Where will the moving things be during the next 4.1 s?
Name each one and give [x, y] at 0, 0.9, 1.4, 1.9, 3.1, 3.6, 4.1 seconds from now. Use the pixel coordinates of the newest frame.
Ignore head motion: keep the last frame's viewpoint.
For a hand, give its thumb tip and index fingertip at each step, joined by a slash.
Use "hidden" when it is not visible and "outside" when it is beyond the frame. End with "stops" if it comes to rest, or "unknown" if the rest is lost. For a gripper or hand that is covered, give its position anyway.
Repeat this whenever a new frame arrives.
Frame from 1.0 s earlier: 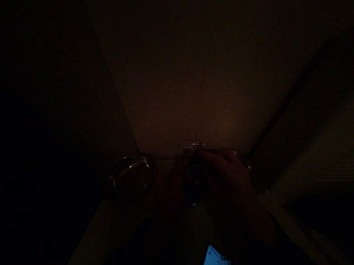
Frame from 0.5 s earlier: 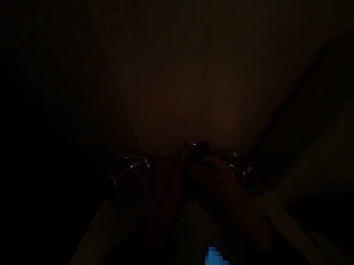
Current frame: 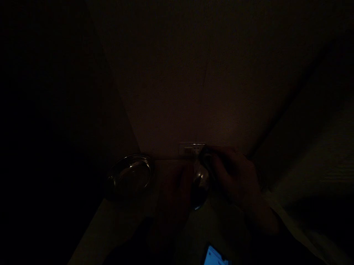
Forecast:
stainless steel bowl: [199, 180] [193, 175] [189, 166] [185, 158] [186, 163] [195, 170] [198, 174]
dark cloth: [207, 160] [205, 159] [198, 153] [203, 153] [201, 156] [205, 158] [211, 159]
left hand: [190, 161]/[197, 172] [179, 154]/[188, 161] unknown
right hand: [212, 155]/[207, 147] [210, 162]/[202, 151] [192, 184]/[178, 174] [196, 182]/[183, 173] [205, 172]/[192, 163] [212, 165]/[199, 153] [215, 160]/[204, 148]

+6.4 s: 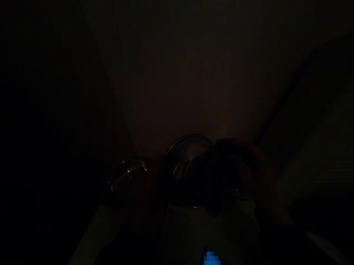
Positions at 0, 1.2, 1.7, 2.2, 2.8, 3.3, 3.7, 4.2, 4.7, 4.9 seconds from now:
stainless steel bowl: [191, 170] [190, 203] [186, 204] [184, 205] [182, 206] [182, 207] [183, 207] [183, 206] [187, 203] [187, 204]
dark cloth: [217, 177] [214, 205] [202, 209] [185, 216] [182, 212] [181, 216] [180, 216] [179, 219] [174, 225] [173, 228]
left hand: [167, 151]/[170, 148] [163, 192]/[165, 184] [160, 188]/[171, 189] [162, 190]/[170, 188] [162, 190]/[168, 188] [163, 192]/[169, 189] [163, 192]/[169, 189] [160, 191]/[169, 191] [162, 191]/[171, 191] [163, 191]/[171, 193]
right hand: [233, 154]/[223, 145] [221, 202]/[212, 185] [214, 207]/[206, 190] [196, 225]/[184, 212] [185, 214]/[175, 199] [183, 219]/[172, 204] [185, 217]/[173, 205] [180, 220]/[168, 208] [179, 228]/[167, 216] [181, 229]/[167, 218]

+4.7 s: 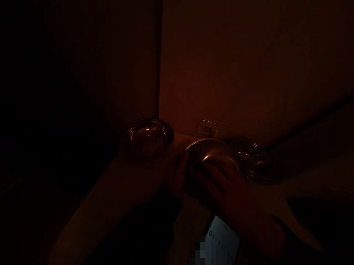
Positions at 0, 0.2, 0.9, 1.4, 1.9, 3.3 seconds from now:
dark cloth: [199, 180] [199, 182] [223, 167] [211, 175] [201, 179] [236, 178]
right hand: [205, 183]/[193, 171] [206, 184]/[193, 172] [220, 162]/[215, 150] [213, 173]/[204, 162] [203, 177]/[195, 163] [238, 160]/[231, 151]

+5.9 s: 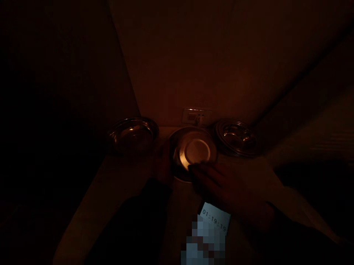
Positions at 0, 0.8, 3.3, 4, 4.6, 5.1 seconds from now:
dark cloth: [199, 180] [201, 175] [222, 172] [208, 169] [206, 173] [203, 170]
right hand: [203, 182]/[191, 169] [205, 180]/[195, 170] [220, 166]/[219, 155] [210, 177]/[202, 170] [210, 178]/[200, 170] [207, 177]/[197, 168]

